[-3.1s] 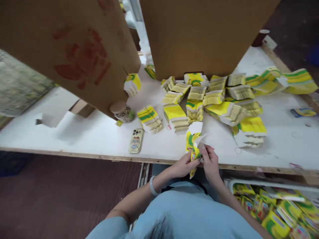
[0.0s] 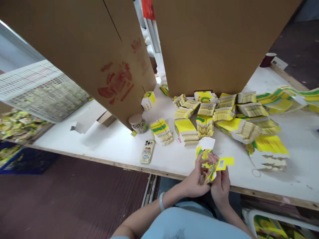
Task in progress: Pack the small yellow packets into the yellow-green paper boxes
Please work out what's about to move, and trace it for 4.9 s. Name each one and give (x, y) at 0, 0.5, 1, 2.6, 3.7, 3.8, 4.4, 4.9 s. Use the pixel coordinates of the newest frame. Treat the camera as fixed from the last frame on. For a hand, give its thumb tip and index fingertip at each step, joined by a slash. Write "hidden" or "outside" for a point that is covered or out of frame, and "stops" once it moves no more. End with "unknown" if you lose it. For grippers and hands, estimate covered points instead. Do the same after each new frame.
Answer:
yellow-green paper box: (211, 171) (212, 174) (211, 172) (212, 199) hidden hidden hidden hidden
yellow-green paper box: (203, 152) (203, 152) (203, 152) (203, 152) (202, 147) (202, 150) (217, 176) (215, 175)
left hand: (209, 187)/(207, 154) (212, 200)/(212, 162) (211, 192)/(212, 159) (208, 179)/(215, 177) (202, 153)/(195, 152) (201, 153)/(194, 155) (214, 185)/(215, 180) (213, 197)/(219, 165)
right hand: (216, 167)/(211, 158) (211, 173)/(209, 165) (214, 167)/(209, 162) (216, 197)/(215, 184) unknown

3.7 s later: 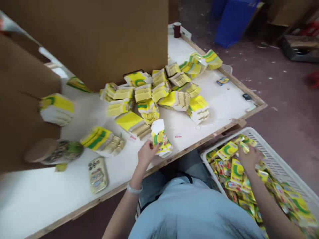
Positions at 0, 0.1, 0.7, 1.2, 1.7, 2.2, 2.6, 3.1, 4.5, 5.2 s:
yellow-green paper box: (159, 135) (159, 139) (177, 154) (175, 155) (169, 157) (173, 169) (177, 177) (176, 177) hidden hidden
yellow-green paper box: hidden hidden (157, 142) (157, 142) (157, 142) (157, 142) (157, 142) (157, 142) (156, 133) (162, 152)
left hand: (159, 143)/(152, 146) (157, 143)/(153, 149) (175, 166)/(174, 161) (177, 177)/(172, 147) (172, 163)/(176, 156) (169, 167)/(159, 152) (168, 171)/(170, 162) (169, 168)/(171, 156) (162, 142)/(148, 135) (164, 165)/(148, 147)

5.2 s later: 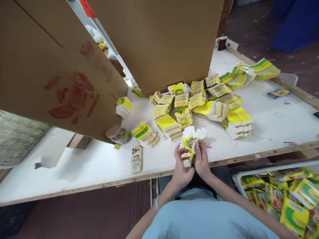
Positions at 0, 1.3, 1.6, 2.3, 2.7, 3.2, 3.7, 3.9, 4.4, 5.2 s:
yellow-green paper box: (192, 153) (196, 171) (196, 172) (202, 185) (203, 184) (206, 185) outside hidden hidden hidden
yellow-green paper box: hidden (197, 139) (197, 139) (197, 139) (197, 139) (197, 139) (196, 139) (196, 144) (206, 151) (202, 156)
left hand: (193, 166)/(181, 145) (194, 161)/(199, 164) (196, 164)/(199, 161) unknown
right hand: (197, 147)/(194, 142) (196, 153)/(196, 153) (199, 159)/(203, 151) (206, 174)/(203, 166) (203, 181)/(199, 167) (206, 177)/(202, 171) (318, 195)/outside (241, 159)/(242, 148) (209, 145)/(201, 139) (207, 151)/(204, 144)

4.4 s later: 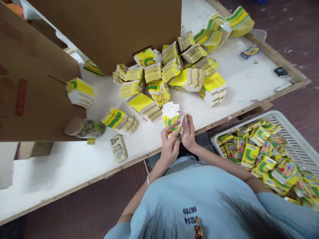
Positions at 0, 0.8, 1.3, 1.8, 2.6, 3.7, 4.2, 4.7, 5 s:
yellow-green paper box: (178, 129) (173, 136) (176, 152) (176, 155) (181, 152) hidden hidden hidden hidden
yellow-green paper box: (169, 117) (169, 117) (169, 117) (169, 117) (169, 117) (185, 132) (185, 132) (179, 144) (176, 150)
left hand: (178, 138)/(179, 127) (180, 139)/(181, 144) (177, 150)/(175, 139) (174, 147)/(179, 139) (175, 143)/(179, 133) (180, 144)/(176, 151) (188, 149)/(186, 128) (180, 142)/(183, 140) (177, 148)/(164, 134)
right hand: (185, 120)/(178, 116) (183, 127)/(181, 120) (182, 140)/(181, 142) (183, 157)/(177, 145) (186, 149)/(179, 139) (192, 122)/(190, 118) (184, 131)/(177, 127) (182, 132)/(184, 128) (182, 141)/(181, 134)

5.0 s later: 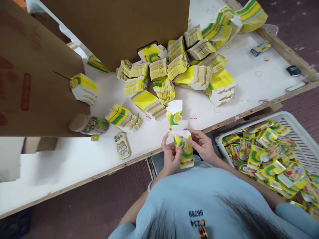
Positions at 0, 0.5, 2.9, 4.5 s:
yellow-green paper box: (185, 151) (189, 158) hidden hidden
yellow-green paper box: (174, 117) (174, 117) (187, 134) (196, 156)
right hand: (188, 141)/(187, 133) (191, 153)/(187, 144) (190, 134)/(186, 128) (197, 158)/(192, 146)

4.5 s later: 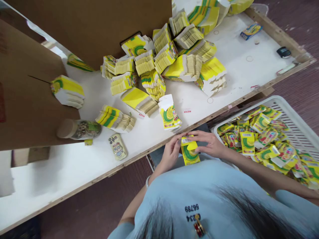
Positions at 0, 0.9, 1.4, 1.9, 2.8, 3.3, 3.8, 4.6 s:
yellow-green paper box: (190, 150) (272, 143) hidden hidden hidden hidden hidden hidden
yellow-green paper box: (168, 114) (168, 113) (186, 129) (187, 131) (185, 146) (187, 152) (187, 151) hidden
left hand: (179, 140)/(186, 135) (168, 124)/(163, 129) (184, 142)/(180, 148) (190, 145)/(183, 121) (180, 147)/(170, 129) (177, 143)/(179, 129) (180, 143)/(182, 134) (169, 127)/(166, 135)
right hand: (191, 152)/(186, 141) (263, 127)/(266, 127) (187, 119)/(185, 115) (188, 127)/(181, 128) (184, 136)/(185, 129) (189, 142)/(185, 135) (190, 149)/(181, 138) (237, 116)/(239, 106)

